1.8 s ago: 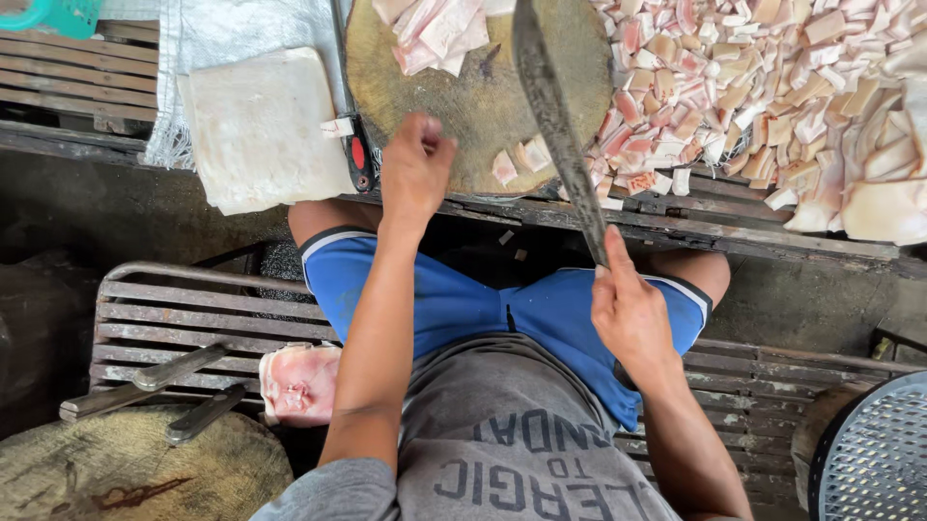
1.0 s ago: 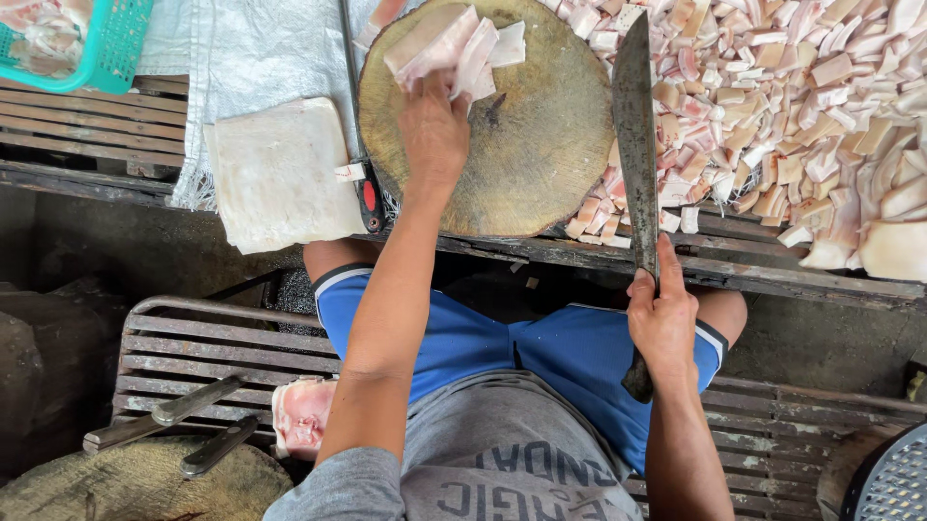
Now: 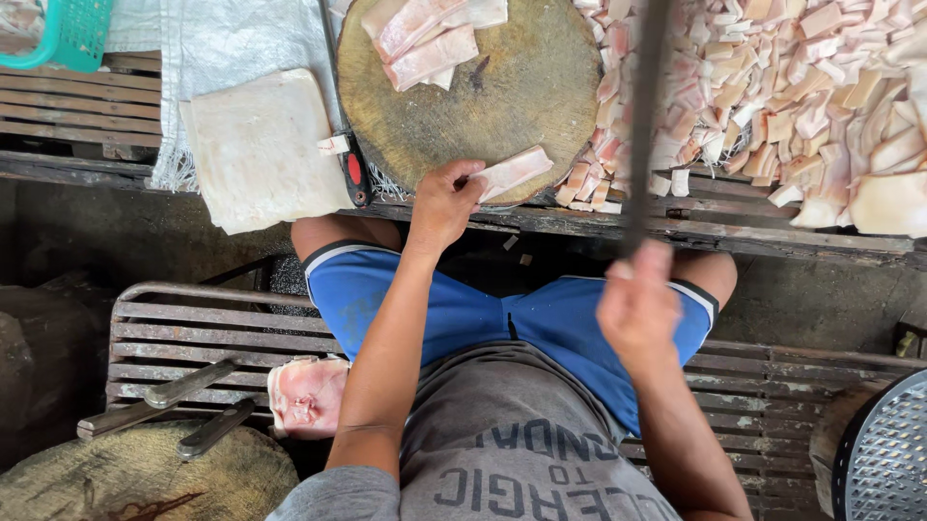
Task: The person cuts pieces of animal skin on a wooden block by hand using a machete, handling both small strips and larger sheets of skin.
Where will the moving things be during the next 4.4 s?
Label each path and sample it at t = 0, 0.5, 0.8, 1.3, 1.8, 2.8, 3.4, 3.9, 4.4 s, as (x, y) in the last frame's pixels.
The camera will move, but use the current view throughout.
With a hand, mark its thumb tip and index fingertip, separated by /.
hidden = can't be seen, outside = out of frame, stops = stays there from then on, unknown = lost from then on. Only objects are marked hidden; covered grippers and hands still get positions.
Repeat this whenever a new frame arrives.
machete: (645, 130) (707, 127) (574, 139) (552, 152) (532, 169) (635, 156) (707, 128) (576, 154) (538, 170)
pink skin strip: (433, 56) (433, 56) (433, 56) (433, 56) (433, 56) (458, 70) (508, 169) (498, 186) (501, 181)
left hand: (482, 178)/(482, 166) (488, 177)/(484, 162) (488, 177)/(481, 164) (488, 178)/(477, 170) (446, 155)/(434, 142) (466, 105)/(454, 76) (489, 178)/(490, 167) (490, 182)/(487, 170) (479, 178)/(477, 172)
right hand: (616, 270)/(634, 237) (635, 270)/(676, 246) (612, 276)/(626, 231) (597, 281)/(608, 233) (582, 283)/(586, 232) (638, 263)/(657, 221) (683, 276)/(723, 238) (613, 269)/(624, 219) (582, 278)/(586, 230)

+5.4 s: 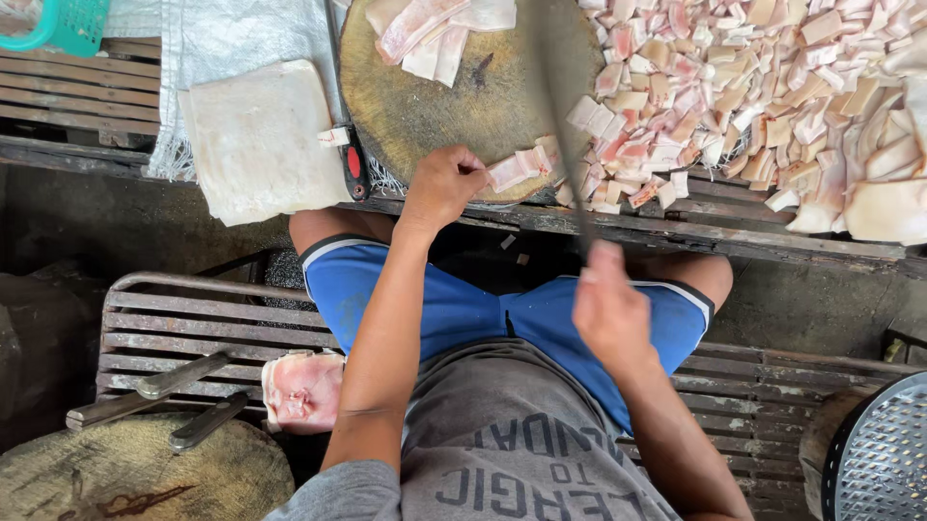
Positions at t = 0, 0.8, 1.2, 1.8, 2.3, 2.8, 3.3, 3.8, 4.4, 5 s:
machete: (565, 145) (577, 159) (662, 137) (685, 124) (583, 137) (555, 149) (530, 166) (510, 151) (520, 193) (678, 135)
long pink skin strip: (417, 25) (417, 25) (441, 39) (510, 168) (505, 179) (501, 166) (500, 171) (494, 164) (520, 161) hidden
left hand: (486, 177)/(479, 173) (414, 67)/(378, 10) (437, 77)/(441, 73) (488, 179)/(487, 167) (482, 182)/(484, 168) (481, 175)/(484, 167) (489, 171)/(483, 162) (490, 174)/(477, 166) (426, 95)/(418, 85) (436, 61)/(419, 56)
right hand: (588, 274)/(601, 234) (609, 268)/(627, 229) (658, 242)/(685, 202) (668, 267)/(709, 225) (619, 272)/(635, 224) (593, 270)/(601, 221) (574, 274)/(577, 229) (567, 276)/(572, 227) (575, 290)/(579, 245) (663, 231)/(691, 189)

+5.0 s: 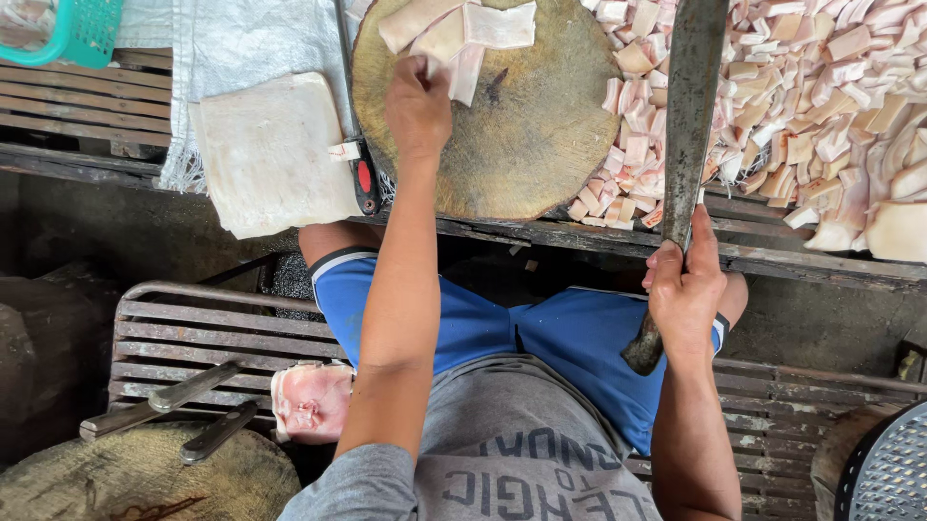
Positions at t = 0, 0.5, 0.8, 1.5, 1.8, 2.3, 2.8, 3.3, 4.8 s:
machete: (687, 152) (640, 156) (659, 154) (585, 153) (604, 153) (557, 156) (543, 187) (548, 210) (544, 180)
short pale skin strip: (435, 65) (437, 61) (496, 115) (515, 190) (510, 184) (520, 171) (515, 185) hidden hidden
pale pink skin strip: (466, 74) (466, 74) (466, 74) (466, 74) (466, 74) (466, 74) (466, 74) (466, 74) (516, 188)
left hand: (442, 74)/(424, 68) (447, 53)/(440, 42) (475, 130)/(474, 109) (500, 196)/(493, 181) (506, 186)/(498, 173) (506, 188)/(495, 176) (482, 173)/(468, 158) (456, 98)/(423, 87) (493, 182)/(490, 168)
right hand: (670, 249)/(699, 207) (636, 256)/(660, 213) (642, 269)/(674, 223) (609, 285)/(635, 249) (629, 290)/(648, 242) (607, 288)/(613, 242) (590, 297)/(595, 248) (604, 317)/(611, 271) (594, 283)/(603, 246)

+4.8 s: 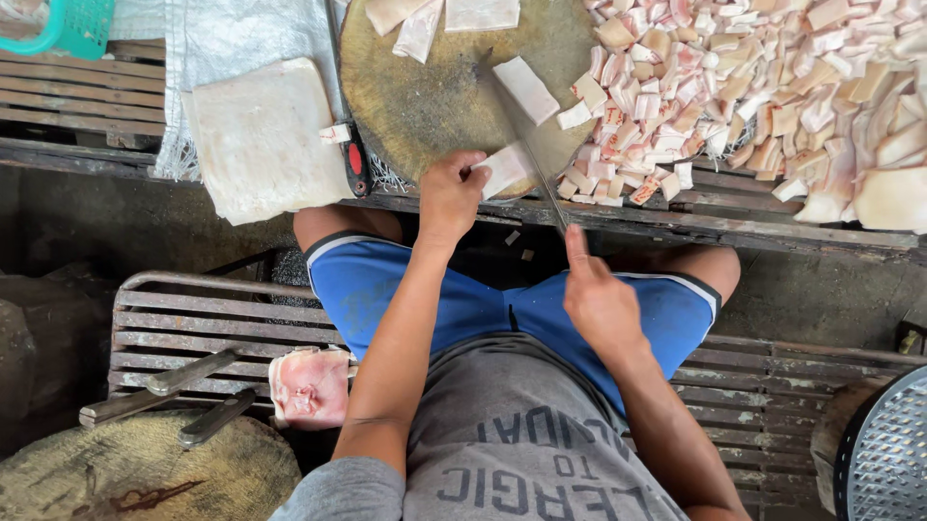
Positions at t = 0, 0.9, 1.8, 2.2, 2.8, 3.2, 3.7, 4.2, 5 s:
machete: (532, 162) (654, 125) (620, 147) (522, 217) (698, 126) (558, 142) (530, 160) (507, 164) (593, 129)
tan-backed skin strip: (526, 90) (526, 90) (532, 97) (432, 62) (511, 173) (509, 170) (514, 172) (502, 182) hidden
left hand: (483, 169)/(479, 155) (486, 167)/(480, 162) (518, 103)/(516, 71) (420, 69)/(416, 52) (496, 178)/(490, 166) (497, 172)/(489, 161) (498, 172)/(489, 166) (458, 163)/(447, 162) (488, 38)/outside
right hand: (585, 263)/(592, 226) (656, 272)/(685, 229) (632, 272)/(654, 224) (583, 318)/(586, 272) (675, 266)/(712, 225) (602, 270)/(611, 224) (579, 274)/(583, 225) (568, 283)/(572, 236) (624, 239)/(638, 198)

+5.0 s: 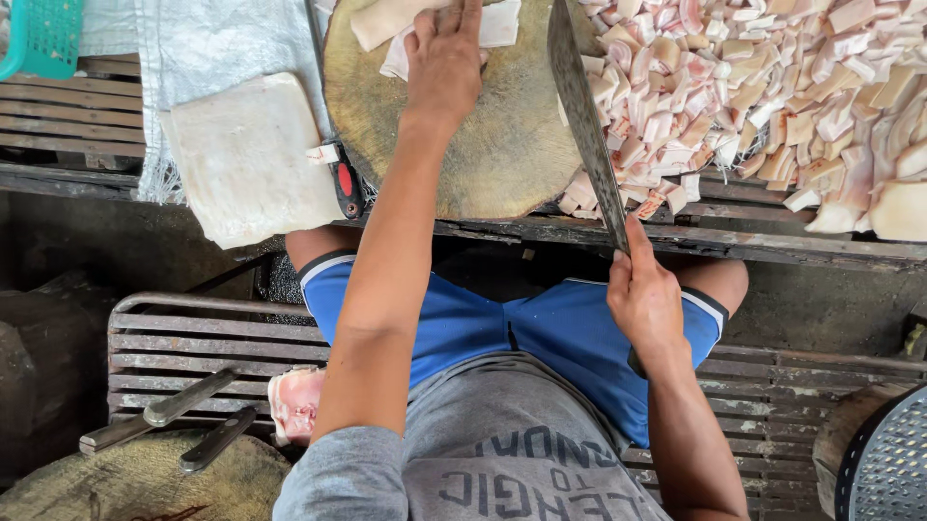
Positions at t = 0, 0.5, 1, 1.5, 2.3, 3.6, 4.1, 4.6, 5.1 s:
machete: (589, 145) (604, 156) (528, 174) (580, 161) (552, 166) (578, 130) (616, 150) (521, 173) (512, 181)
wide whitish skin strip: (490, 25) (514, 184) (511, 200) (509, 188) (497, 196) hidden hidden hidden hidden
narrow pale pink skin strip: (398, 56) (398, 56) (398, 56) (398, 56) (398, 56) (420, 47) (498, 183) (497, 190) (493, 191)
left hand: (481, 51)/outside (507, 204)/(507, 166) (493, 229)/(486, 189) (502, 211)/(487, 178) (503, 211)/(486, 184) (425, 70)/(404, 54) (483, 187)/(483, 173) (474, 190)/(469, 181) (477, 187)/(470, 184)
right hand: (621, 257)/(635, 216) (619, 278)/(643, 231) (582, 301)/(584, 255) (600, 292)/(613, 252) (603, 303)/(613, 254) (613, 233)/(621, 190) (628, 273)/(654, 223) (576, 296)/(579, 250) (580, 293)/(583, 257)

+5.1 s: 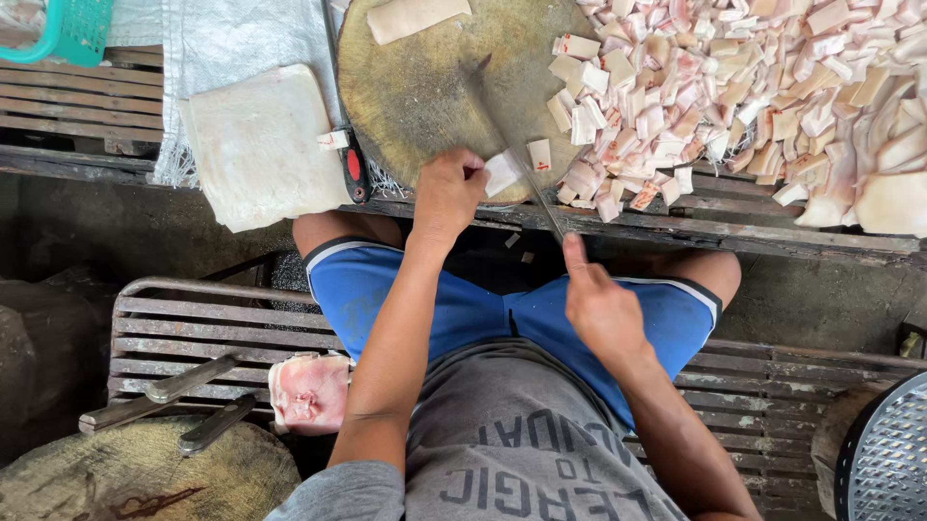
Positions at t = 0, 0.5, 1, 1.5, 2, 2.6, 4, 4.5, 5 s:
machete: (519, 162) (591, 128) (532, 186) (609, 127) (676, 123) (661, 127) (510, 157) (535, 159) (533, 190)
long tan skin strip: (417, 16) (417, 16) (417, 16) (446, 34) (509, 169) (504, 174) (493, 172) (496, 174) (491, 186)
left hand: (484, 172)/(477, 169) (461, 163)/(448, 156) (384, 37)/outside (445, 70)/(438, 48) (475, 210)/(480, 178) (480, 204)/(478, 180) (492, 202)/(485, 184) (489, 206)/(468, 180) (461, 199)/(451, 180)
right hand: (584, 272)/(587, 235) (602, 271)/(611, 235) (594, 309)/(601, 264) (634, 238)/(649, 196) (674, 272)/(709, 223) (670, 281)/(696, 237) (571, 281)/(574, 232) (585, 274)/(591, 245) (603, 314)/(610, 270)

